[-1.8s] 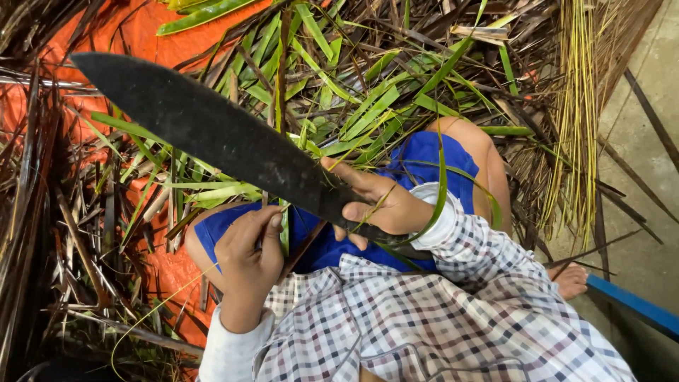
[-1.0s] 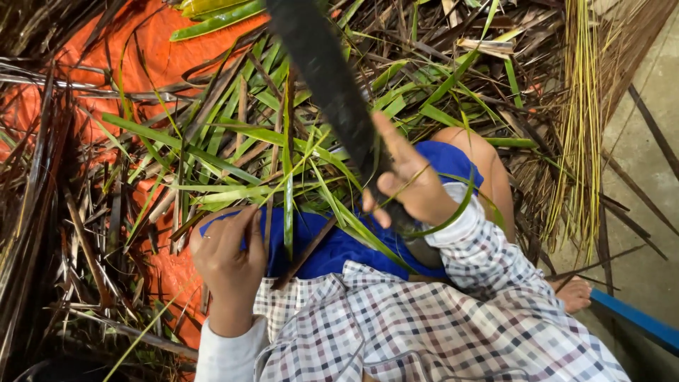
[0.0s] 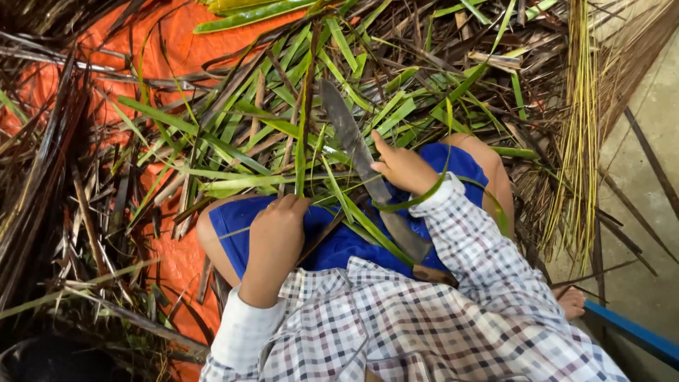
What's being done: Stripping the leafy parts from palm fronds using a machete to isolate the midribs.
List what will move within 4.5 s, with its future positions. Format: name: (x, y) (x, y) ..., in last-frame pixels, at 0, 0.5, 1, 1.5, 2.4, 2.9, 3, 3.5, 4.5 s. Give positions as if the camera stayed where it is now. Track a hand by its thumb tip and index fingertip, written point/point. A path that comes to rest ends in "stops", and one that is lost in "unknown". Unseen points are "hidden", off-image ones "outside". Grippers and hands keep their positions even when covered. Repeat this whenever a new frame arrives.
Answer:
thin palm midrib: (265, 224) (369, 194) (590, 161) (639, 188) hidden hidden hidden hidden hidden
green palm leaflet with midrib: (276, 11) (276, 11) (276, 11) (276, 11) (276, 11) (276, 11) (276, 11) (276, 11) outside
left hand: (295, 213)/(307, 206) (346, 205)/(353, 199) (246, 189)/(248, 181) (294, 190)/(292, 197) (295, 193)/(294, 195) (291, 174)/(291, 172) (286, 142)/(290, 145) (267, 111)/(269, 108) (278, 103)/(288, 115)
right hand: (373, 171)/(372, 134) (445, 187)/(426, 180) (594, 218)/(589, 221) (630, 219)/(615, 235) (610, 228)/(610, 227) (605, 163)/(626, 131) (607, 102)/(602, 107) (395, 27)/(394, 36) (279, 26)/(261, 3)

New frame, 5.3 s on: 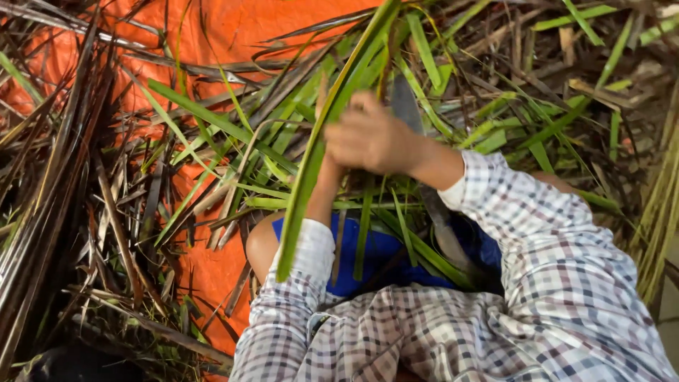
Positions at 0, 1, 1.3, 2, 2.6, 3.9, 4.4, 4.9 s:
machete: (426, 186) (426, 186) (423, 177) (438, 208) (570, 186) (405, 236) (389, 245) (384, 237)
green palm leaflet with midrib: (345, 85) (378, 90) (379, 96) (376, 92) (376, 81) (517, 109) (519, 130) (543, 144)
left hand: (348, 127)/(350, 141) (359, 138)/(382, 142) (378, 153)/(378, 146) (371, 150)/(379, 144) (362, 156)/(364, 150) (426, 247)/(424, 236) (421, 262)/(421, 253) (424, 261)/(426, 255)
right hand: (335, 161)/(335, 153) (436, 193)/(449, 171) (430, 188)/(447, 165) (454, 230)/(455, 217) (580, 263)/(583, 234) (482, 300)/(479, 302) (457, 311)/(451, 309) (455, 303)/(429, 304)

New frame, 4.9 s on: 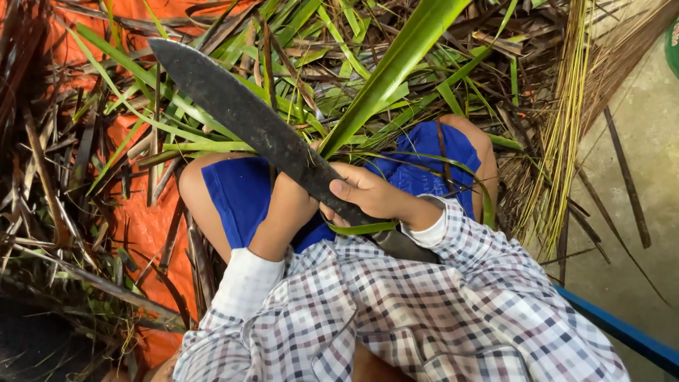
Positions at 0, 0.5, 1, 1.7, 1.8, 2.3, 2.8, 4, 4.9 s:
machete: (289, 154) (295, 156) (300, 164) (296, 164) (299, 163) (314, 149) (308, 144) (316, 143) (424, 81)
green palm leaflet with midrib: (408, 53) (489, 79) (460, 32) (381, 35) (409, 38) (422, 50) (382, 68) (377, 77) (366, 116)
left hand: (321, 170)/(323, 165) (333, 170)/(337, 167) (328, 172)/(335, 171) (304, 170)/(313, 174) (302, 171)/(312, 174) (321, 164)/(324, 144) (321, 159)/(333, 166) (302, 186)/(305, 192) (201, 257)/(205, 245)
right hand: (330, 183)/(308, 187) (338, 183)/(312, 186) (334, 184)/(311, 194) (337, 187)/(313, 195) (339, 186)/(320, 183) (343, 173)/(324, 146) (343, 174)/(321, 141) (342, 168)/(331, 130) (425, 80)/(423, 66)

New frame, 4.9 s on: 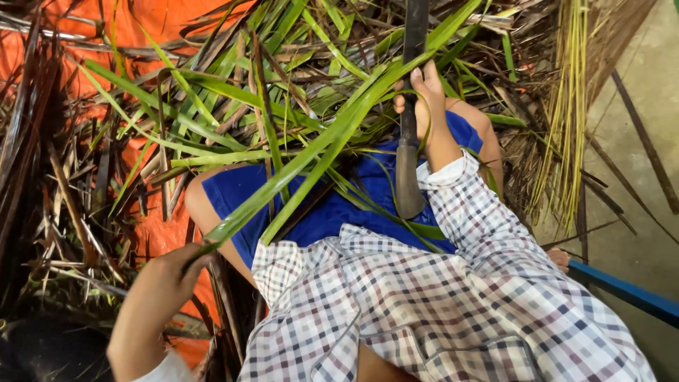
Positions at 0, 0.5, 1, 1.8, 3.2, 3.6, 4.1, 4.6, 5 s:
machete: (413, 69) (436, 52) (503, 45) (284, 159) (282, 138) (294, 134) (326, 99) (358, 81) (317, 113)
green palm leaflet with midrib: (355, 111) (284, 109) (278, 163) (364, 39) (410, 58) (394, 61) (379, 60) (379, 63) (393, 58)
left hand: (209, 264)/(213, 252) (3, 295)/(15, 293) (9, 301)/(7, 309) (288, 152)/(296, 138) (300, 168)/(312, 167) (282, 184)/(291, 165) (257, 194)/(266, 173) (262, 189)/(258, 166) (292, 170)/(295, 166)
right hand: (413, 69)/(410, 54) (431, 61)/(440, 41) (493, 60)/(529, 32) (343, 188)/(335, 121) (334, 176)/(312, 135) (335, 164)/(320, 125) (350, 129)/(341, 88) (376, 115)/(375, 74) (345, 154)/(346, 96)

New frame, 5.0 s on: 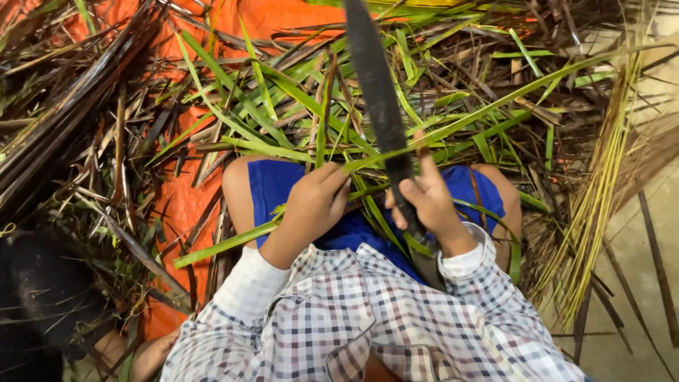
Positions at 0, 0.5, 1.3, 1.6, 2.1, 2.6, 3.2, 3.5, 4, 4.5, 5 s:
machete: (390, 138) (345, 156) (377, 152) (376, 147) (351, 162) (370, 154) (351, 155) (355, 155) (399, 153) (383, 151) (402, 146)
green palm leaflet with midrib: (477, 115) (477, 119) (442, 127) (430, 129) (426, 134) (439, 123) (462, 133) (449, 131) (452, 134) (458, 141) (459, 140)
left hand: (351, 180)/(355, 177) (352, 183)/(363, 179) (348, 183)/(354, 177) (345, 182)/(348, 174) (355, 186)/(365, 181) (337, 183)/(345, 177) (337, 185)/(345, 181) (330, 187)/(336, 179) (338, 187)/(339, 171) (364, 177)/(371, 174) (345, 192)/(354, 189)
right hand: (403, 182)/(421, 132) (370, 207)/(372, 152) (389, 195)/(392, 148) (390, 191)/(390, 145) (373, 206)/(372, 155) (382, 197)/(386, 148) (379, 211)/(382, 158) (380, 213)/(389, 154) (406, 201)/(417, 148) (400, 210)/(409, 155) (411, 205)/(420, 150)

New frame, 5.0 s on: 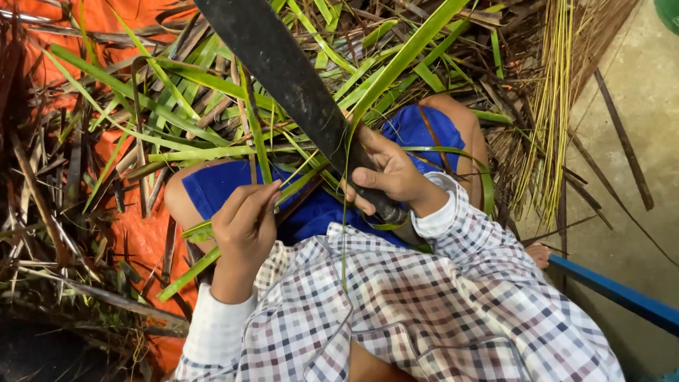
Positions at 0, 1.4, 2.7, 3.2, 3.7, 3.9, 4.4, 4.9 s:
machete: (318, 117) (392, 86) (404, 76) (419, 71) (425, 67) (400, 75) (279, 135) (340, 99)
green palm leaflet with midrib: (377, 90) (357, 104) (283, 136) (169, 160) (82, 178) (158, 211) (380, 85) (395, 83)
left hand: (276, 187)/(283, 182) (209, 226)/(208, 220) (39, 304)/(39, 308) unknown
right hand: (351, 178)/(340, 116) (396, 119)/(405, 65) (403, 100)/(416, 52) (416, 88)/(430, 43) (416, 91)/(445, 46) (392, 113)/(425, 57) (327, 189)/(319, 126) (359, 157)/(363, 93)

